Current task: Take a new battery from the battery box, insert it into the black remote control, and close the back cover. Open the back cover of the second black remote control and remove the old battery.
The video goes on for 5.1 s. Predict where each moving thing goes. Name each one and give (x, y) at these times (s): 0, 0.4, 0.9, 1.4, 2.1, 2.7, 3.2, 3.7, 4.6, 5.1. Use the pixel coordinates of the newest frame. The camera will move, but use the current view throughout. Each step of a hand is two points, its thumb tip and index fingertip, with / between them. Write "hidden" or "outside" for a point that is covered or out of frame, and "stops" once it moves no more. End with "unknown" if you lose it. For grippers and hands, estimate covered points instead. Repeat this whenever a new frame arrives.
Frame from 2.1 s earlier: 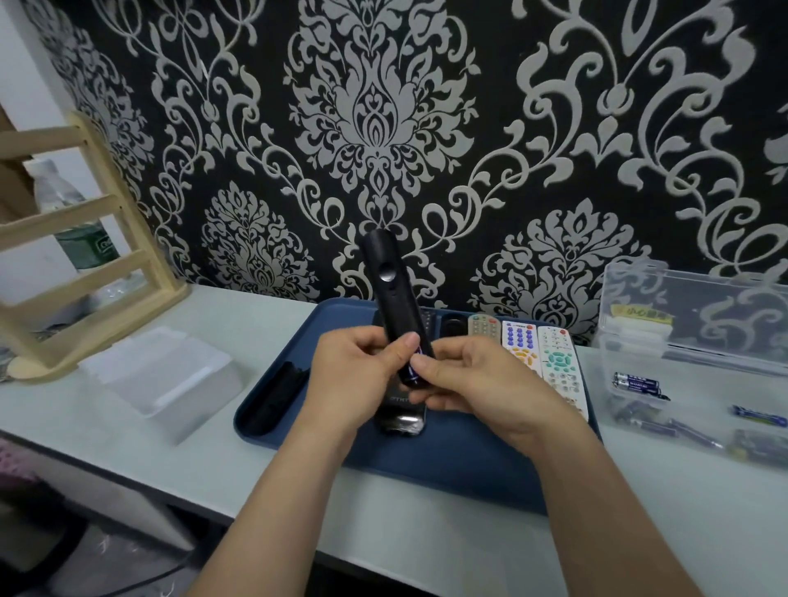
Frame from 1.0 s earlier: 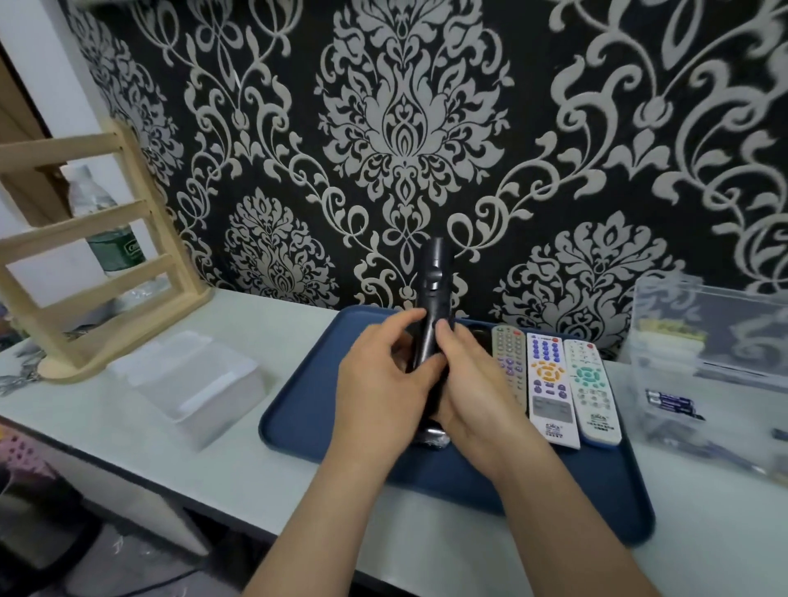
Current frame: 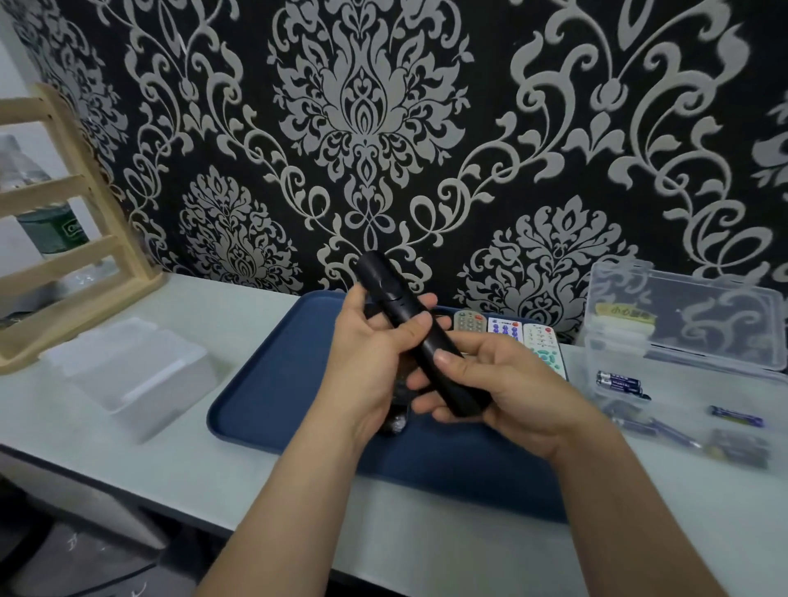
glossy black remote control: (419, 332) (415, 317) (421, 322) (407, 317) (322, 339) (276, 334) (285, 330) (296, 326) stops
long black battery cover: (443, 362) (443, 343) (447, 344) (433, 344) hidden hidden hidden hidden hidden hidden
slim matte black remote control: (356, 340) (356, 340) (356, 340) (356, 340) (356, 340) (356, 340) (341, 347) (323, 362) (444, 309) (466, 313)
left hand: (428, 320)/(403, 275) (416, 305)/(363, 245) (401, 301)/(367, 257) (407, 313)/(361, 250) (301, 324)/(321, 319) (276, 382)/(292, 344) (293, 366)/(297, 356) (286, 349)/(295, 331) (455, 327)/(476, 324) (459, 338)/(451, 277)
right hand: (434, 357)/(409, 351) (435, 335)/(421, 338) (446, 345)/(422, 330) (428, 338)/(411, 331) (346, 383)/(334, 384) (330, 395)/(332, 378) (319, 395)/(335, 347) (337, 376)/(340, 375) (454, 324)/(433, 322) (457, 329)/(440, 307)

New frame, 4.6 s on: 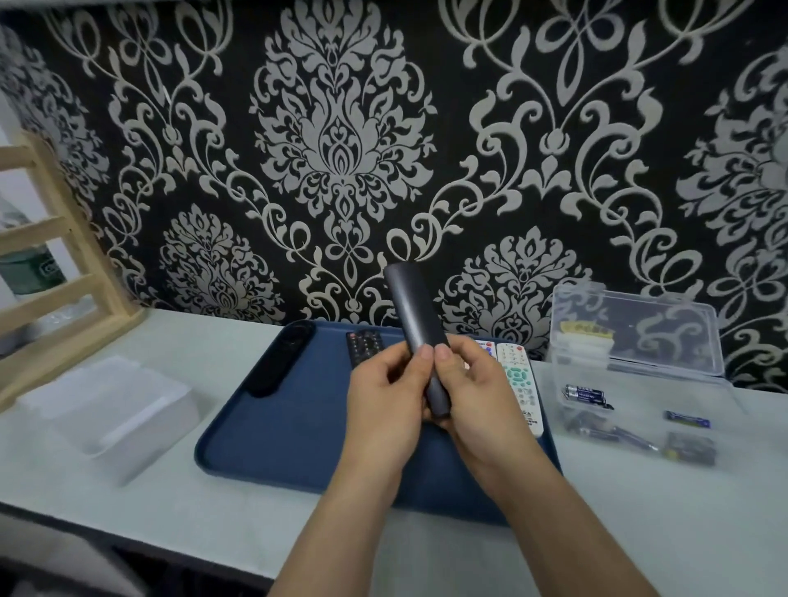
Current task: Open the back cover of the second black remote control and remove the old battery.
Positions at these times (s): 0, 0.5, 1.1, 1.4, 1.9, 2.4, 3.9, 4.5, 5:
slim matte black remote control: (421, 335) (441, 338) (452, 345) (451, 352) (443, 347) (412, 339) (397, 342) (400, 338) (409, 333)
short black battery cover: (435, 384) (442, 387) (458, 388) (452, 386) (350, 403) hidden hidden hidden hidden
purple AAA battery: hidden hidden hidden (476, 390) (460, 380) (417, 381) (418, 373) (420, 373) (435, 367)
purple AAA battery: hidden hidden hidden hidden (451, 382) (404, 379) (409, 378) (412, 376) hidden
left hand: (432, 351)/(450, 348) (436, 361)/(426, 305) (478, 403)/(465, 341) (471, 385)/(479, 360) (331, 384)/(352, 385) (414, 433)/(378, 405) (424, 391)/(412, 356) (433, 389)/(422, 349) (429, 356)/(436, 344)
right hand: (431, 348)/(412, 347) (435, 352)/(418, 332) (460, 348)/(434, 348) (463, 343)/(435, 350) (447, 344)/(428, 351) (408, 366)/(389, 339) (443, 311)/(379, 333) (427, 321)/(384, 334) (426, 342)/(410, 337)

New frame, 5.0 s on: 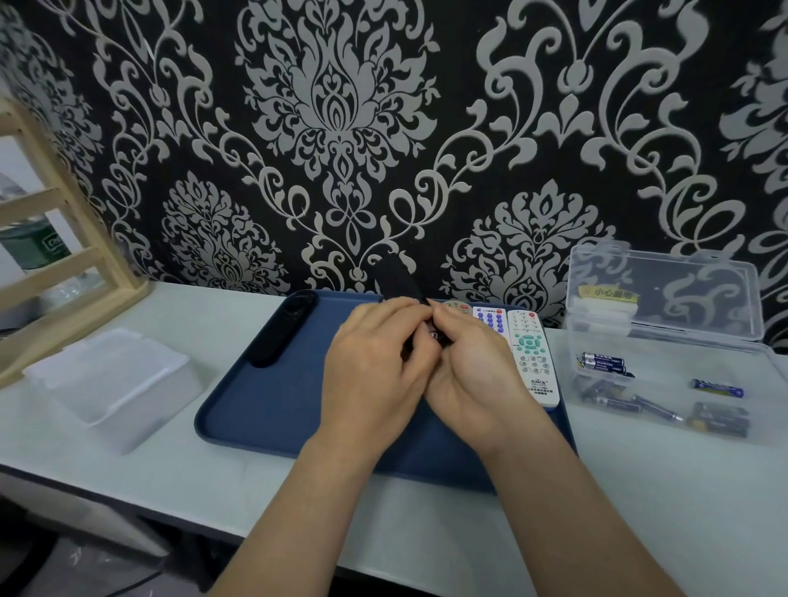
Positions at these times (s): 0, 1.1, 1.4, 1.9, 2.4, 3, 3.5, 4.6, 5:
slim matte black remote control: (410, 299) (420, 286) (439, 279) (438, 285) (421, 286) (441, 281) (455, 283) (457, 280) (434, 294)
purple AAA battery: (436, 334) (315, 339) (384, 341) hidden hidden hidden hidden hidden hidden
purple AAA battery: hidden (421, 326) (430, 324) (440, 334) (430, 335) hidden hidden hidden hidden
left hand: (428, 322)/(437, 309) (316, 308)/(323, 298) (429, 325)/(420, 319) (433, 342)/(435, 315) (436, 351)/(424, 313) (417, 298)/(427, 324) (426, 303)/(440, 328) (433, 310)/(450, 363) (421, 307)/(434, 340)
right hand: (427, 308)/(409, 301) (437, 316)/(412, 283) (442, 318)/(416, 280) (433, 307)/(416, 305) (438, 300)/(403, 298) (415, 331)/(410, 282) (433, 344)/(401, 294) (439, 336)/(406, 295) (425, 340)/(392, 307)

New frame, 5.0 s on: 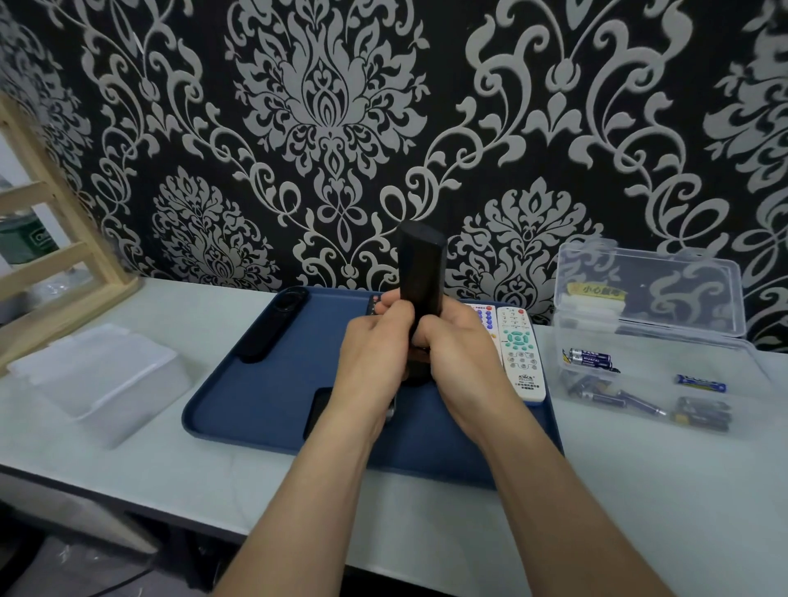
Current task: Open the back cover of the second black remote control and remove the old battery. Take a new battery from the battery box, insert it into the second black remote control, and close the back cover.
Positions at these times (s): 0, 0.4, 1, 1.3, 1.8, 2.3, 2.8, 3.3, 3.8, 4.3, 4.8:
slim matte black remote control: (421, 289) (425, 279) (546, 284) (416, 274) (232, 341) (317, 312) (605, 289) (675, 301) (708, 283) (578, 279) (494, 276)
purple AAA battery: hidden hidden (419, 349) (347, 358) (231, 373) (120, 387) stops
purple AAA battery: hidden (423, 351) (419, 331) (332, 330) (222, 361) (122, 389) stops
purple AAA battery: (589, 354) (589, 354) (589, 354) (589, 354) (589, 354) (589, 354) (601, 340) (615, 324) (632, 304) (519, 305) (451, 287)
purple AAA battery: (589, 361) (589, 361) (589, 361) (589, 361) (589, 361) (589, 361) (598, 343) (608, 323) (620, 299) (488, 345) hidden
left hand: (408, 302)/(421, 335) (412, 334)/(447, 313) (403, 298)/(447, 302) (321, 293)/(341, 314) (159, 344)/(147, 339) (275, 323)/(300, 324) (552, 330)/(574, 324) (612, 347)/(613, 343) (637, 299)/(639, 294) (502, 313)/(519, 304) (459, 293)/(469, 272)
right hand: (412, 335)/(379, 302) (429, 314)/(398, 295) (488, 297)/(487, 266) (378, 284)/(369, 272) (207, 345)/(203, 362) (305, 312)/(296, 347) (589, 308)/(599, 334) (663, 322)/(669, 346) (663, 284)/(654, 295) (524, 284)/(528, 277) (514, 255)/(451, 267)

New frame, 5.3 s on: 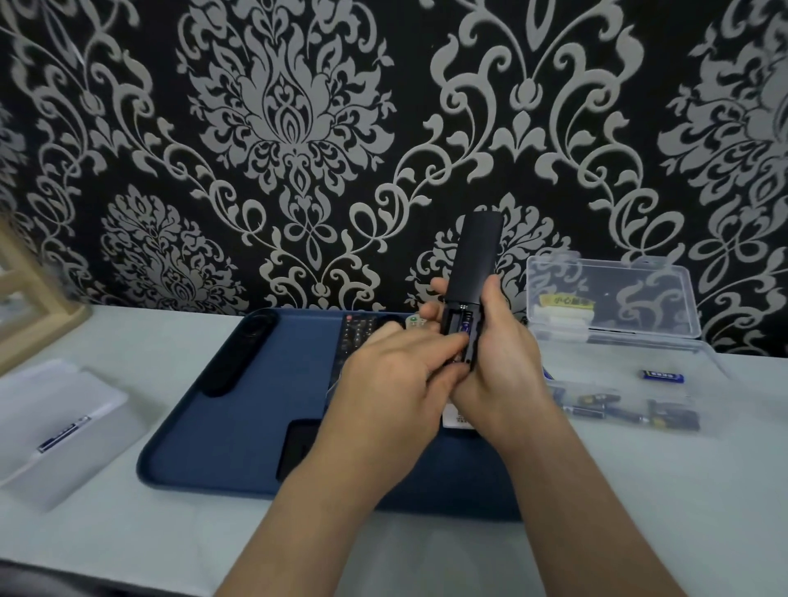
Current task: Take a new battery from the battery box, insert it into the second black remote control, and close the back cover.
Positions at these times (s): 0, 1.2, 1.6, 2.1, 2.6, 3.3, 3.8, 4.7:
slim matte black remote control: (470, 289) (439, 292) (452, 306) (434, 307) (430, 311) (427, 306) (436, 310) (409, 314)
purple AAA battery: (463, 332) (436, 351) (447, 348) (443, 357) (440, 362) (431, 359) (434, 359) (394, 369)
purple AAA battery: hidden (362, 343) (368, 357) (386, 312) (403, 328) (422, 351) (424, 352) (382, 365)
left hand: (462, 361)/(469, 337) (426, 345)/(407, 313) (384, 330)/(379, 313) (382, 324)/(400, 329) (393, 324)/(412, 301) (417, 336)/(423, 310) (427, 344)/(433, 319) (343, 349)/(345, 359)
right hand: (485, 271)/(425, 283) (425, 309)/(409, 294) (438, 309)/(421, 298) (417, 325)/(402, 304) (417, 321)/(399, 308) (419, 323)/(395, 302) (430, 320)/(407, 304) (377, 343)/(383, 308)

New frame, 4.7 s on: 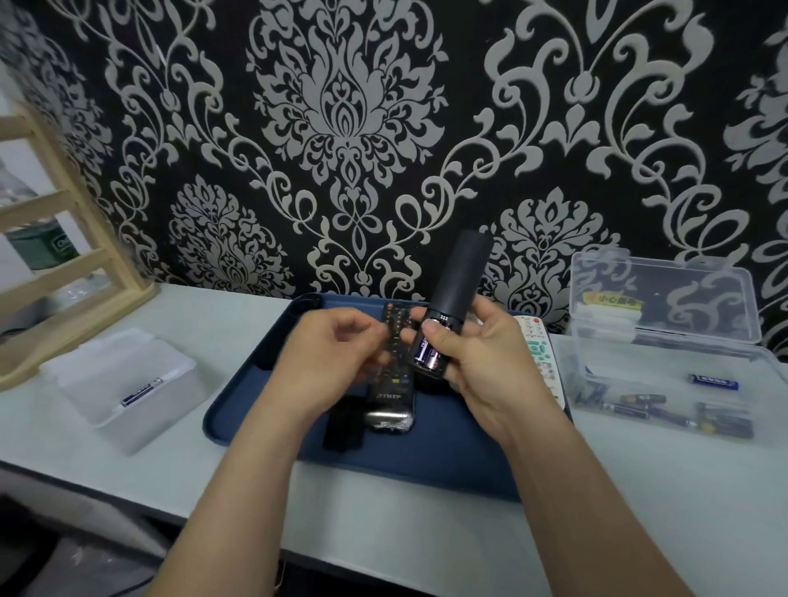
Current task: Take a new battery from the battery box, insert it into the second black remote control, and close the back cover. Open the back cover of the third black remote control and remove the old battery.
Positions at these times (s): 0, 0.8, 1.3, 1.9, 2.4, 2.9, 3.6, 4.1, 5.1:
slim matte black remote control: (452, 302) (413, 322) (425, 325) (430, 316) (437, 297) (431, 306) (416, 309) (327, 335) (315, 328)
short black battery cover: (343, 425) (360, 339) (418, 366) (425, 355) (429, 337) (428, 347) (414, 348) (318, 360) hidden
purple AAA battery: (435, 352) (420, 358) hidden hidden hidden hidden hidden hidden hidden
purple AAA battery: (424, 348) (406, 358) hidden hidden hidden hidden hidden hidden hidden
left hand: (387, 331)/(389, 340) (392, 339)/(374, 335) (455, 395)/(433, 350) (443, 379)/(442, 310) (433, 374)/(419, 316) (440, 375)/(436, 311) (435, 370)/(428, 307) (305, 351)/(318, 326) (305, 360)/(303, 338)
right hand: (420, 327)/(427, 294) (420, 293)/(390, 312) (419, 317)/(404, 314) (430, 309)/(412, 303) (450, 301)/(412, 299) (442, 306)/(412, 303) (426, 315)/(394, 315) (336, 354)/(317, 339) (357, 409)/(363, 349)

